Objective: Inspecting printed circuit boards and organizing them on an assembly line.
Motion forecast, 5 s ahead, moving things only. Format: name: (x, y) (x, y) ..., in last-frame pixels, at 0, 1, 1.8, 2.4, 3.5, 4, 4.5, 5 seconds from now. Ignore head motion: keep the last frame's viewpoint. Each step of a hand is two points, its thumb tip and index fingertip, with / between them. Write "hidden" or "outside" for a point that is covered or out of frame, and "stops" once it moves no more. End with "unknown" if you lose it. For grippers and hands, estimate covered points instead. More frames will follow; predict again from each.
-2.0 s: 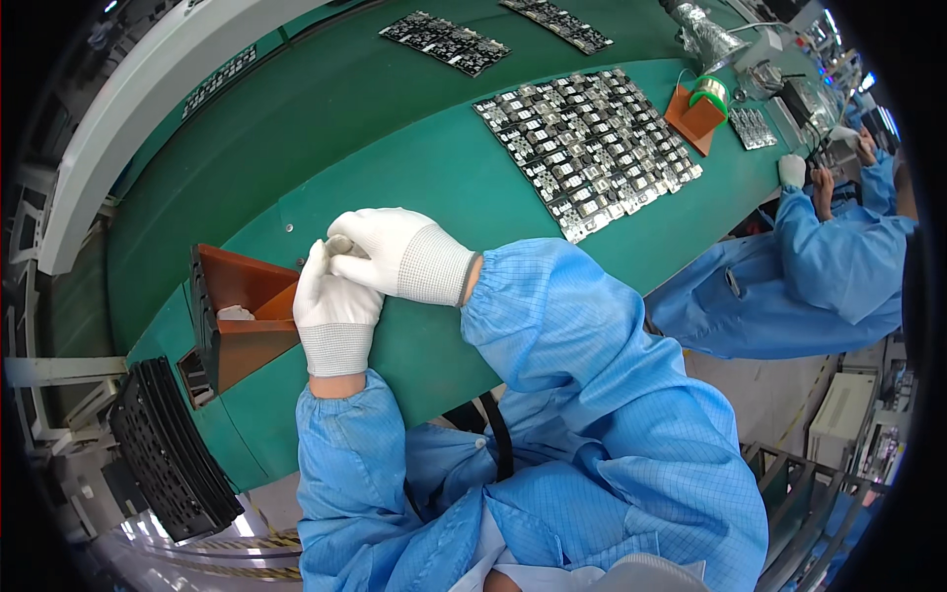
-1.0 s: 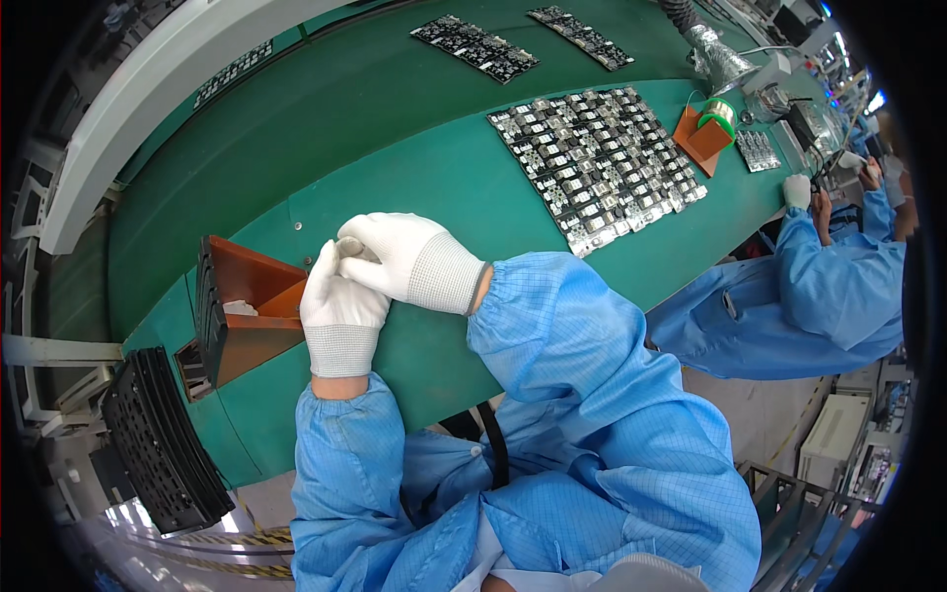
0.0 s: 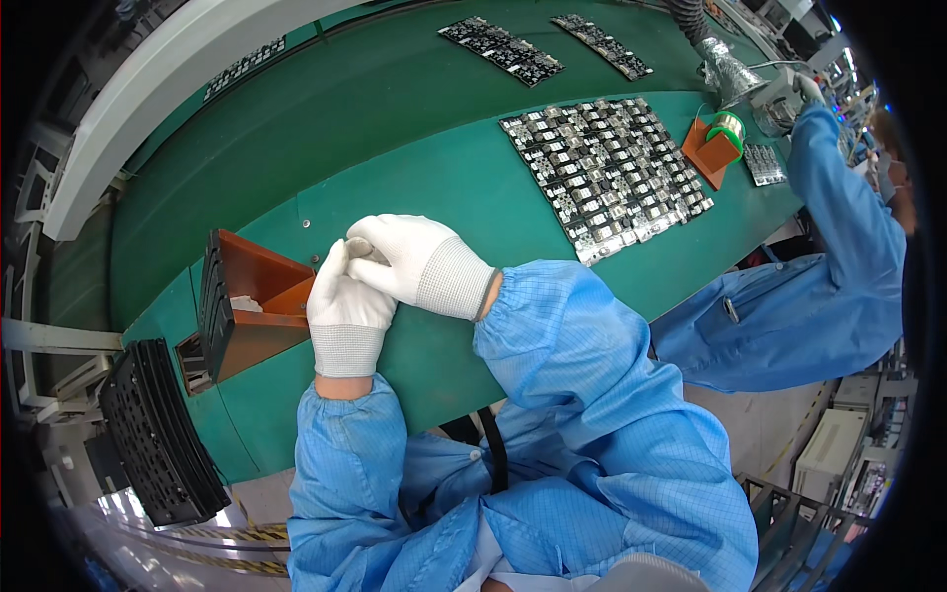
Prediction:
black circuit board panel: (502, 50) (502, 50) (502, 50) (520, 37) (350, 118) (361, 120) (358, 118) (371, 114)
right hand: (356, 264)/(360, 245) (355, 265)/(360, 244) (536, 85)/(554, 47) (544, 80)/(575, 40) (527, 137)/(521, 39) (527, 149)/(525, 48) (520, 156)/(521, 54) (518, 157)/(516, 54)

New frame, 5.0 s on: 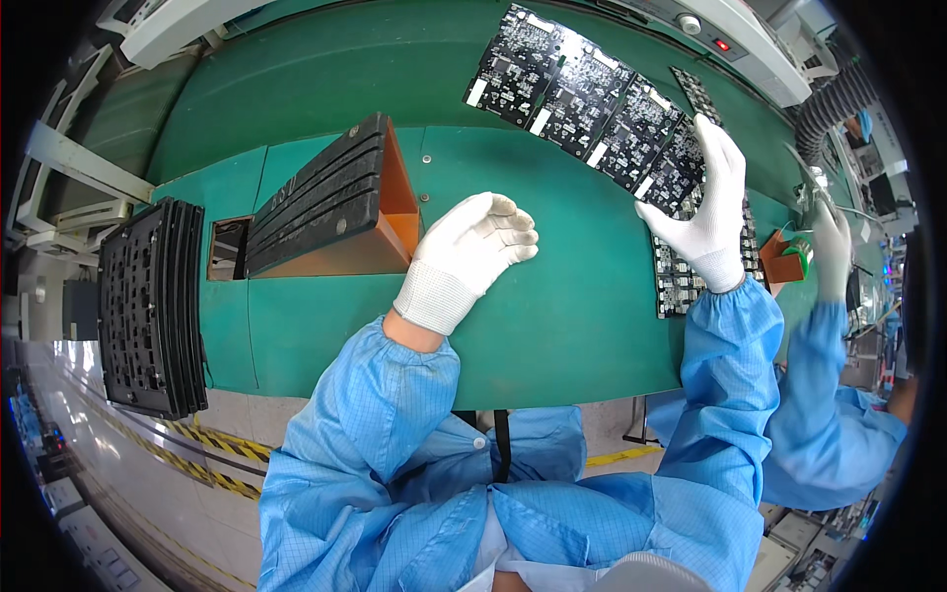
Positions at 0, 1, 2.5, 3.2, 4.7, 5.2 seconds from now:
black circuit board panel: (590, 102) (590, 61) (673, 100) stops
left hand: (475, 198)/(506, 209) (467, 201)/(498, 210) (457, 235)/(458, 205) stops
right hand: (650, 199)/(700, 119) (576, 85)/(630, 91) (404, 266)/(422, 221) (397, 267)/(424, 233) (401, 271)/(428, 234) (407, 268)/(427, 230)

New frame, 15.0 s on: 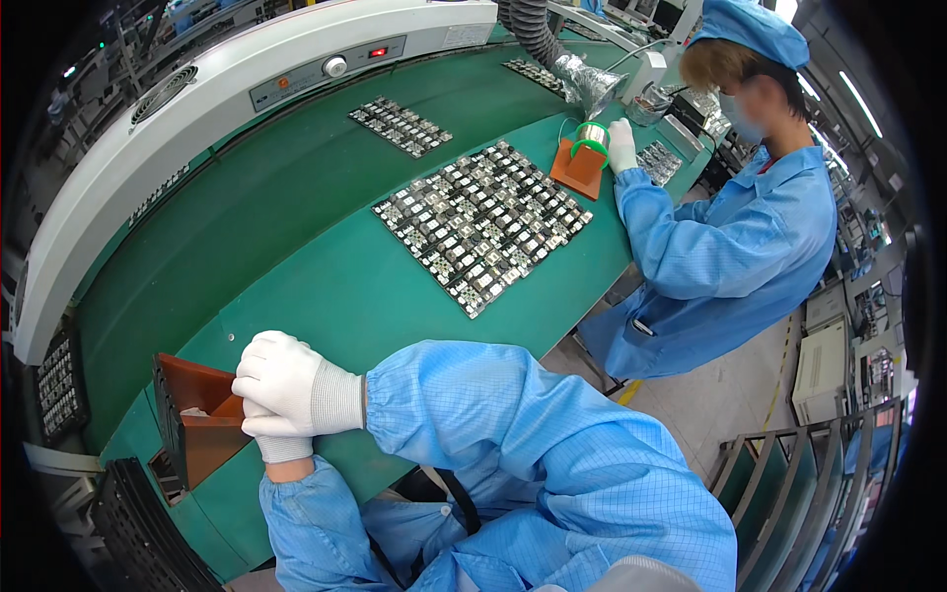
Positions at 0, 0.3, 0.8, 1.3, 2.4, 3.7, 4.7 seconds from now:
black tray holding circuit boards: (59, 388) (59, 388) (59, 388) (59, 388) (59, 388) (80, 362) (100, 478)
right hand: (253, 428)/(251, 393) (253, 429)/(252, 395) (253, 428)/(253, 394) (269, 410)/(251, 380) (268, 389)/(250, 373) (290, 411)/(272, 400) (275, 401)/(273, 385)

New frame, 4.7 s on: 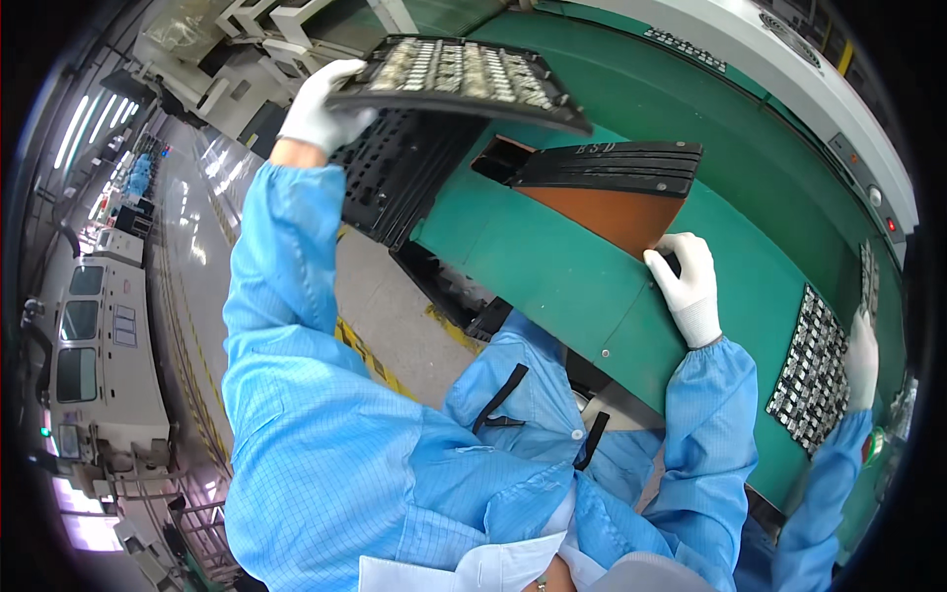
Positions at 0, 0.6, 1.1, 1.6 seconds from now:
black tray holding circuit boards: (459, 80) (387, 147) (368, 134) (379, 146)
left hand: (375, 105)/(373, 75) (295, 160)/(305, 160) (299, 147)/(298, 146) (305, 150)/(304, 147)
right hand: (653, 257)/(664, 251) (647, 256)/(660, 250) (629, 275)/(655, 246) (645, 273)/(666, 249)

